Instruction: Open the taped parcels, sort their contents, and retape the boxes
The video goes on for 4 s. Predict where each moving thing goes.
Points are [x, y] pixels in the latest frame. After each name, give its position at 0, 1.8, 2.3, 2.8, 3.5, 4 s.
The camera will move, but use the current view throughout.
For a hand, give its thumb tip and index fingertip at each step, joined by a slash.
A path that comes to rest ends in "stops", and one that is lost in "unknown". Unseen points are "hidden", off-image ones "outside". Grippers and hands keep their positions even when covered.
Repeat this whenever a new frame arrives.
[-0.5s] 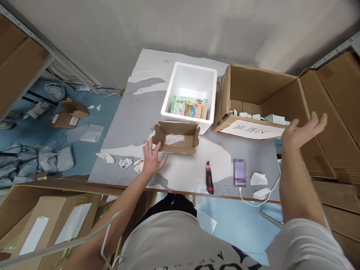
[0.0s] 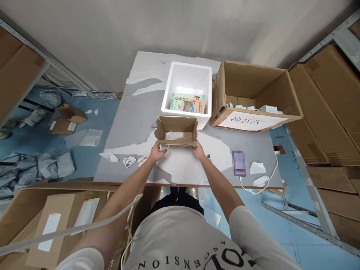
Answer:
small taped cardboard box: [177, 133] [181, 163] [177, 161] [177, 163] [175, 163] [178, 162]
red and black utility knife: [210, 170] [210, 170] [210, 170] [198, 166] [179, 159] [205, 165]
left hand: [167, 150]/[163, 142] [165, 164]/[163, 160] [171, 166]/[160, 160] [173, 175]/[176, 168] stops
right hand: [191, 146]/[190, 138] [198, 165]/[202, 170] unknown

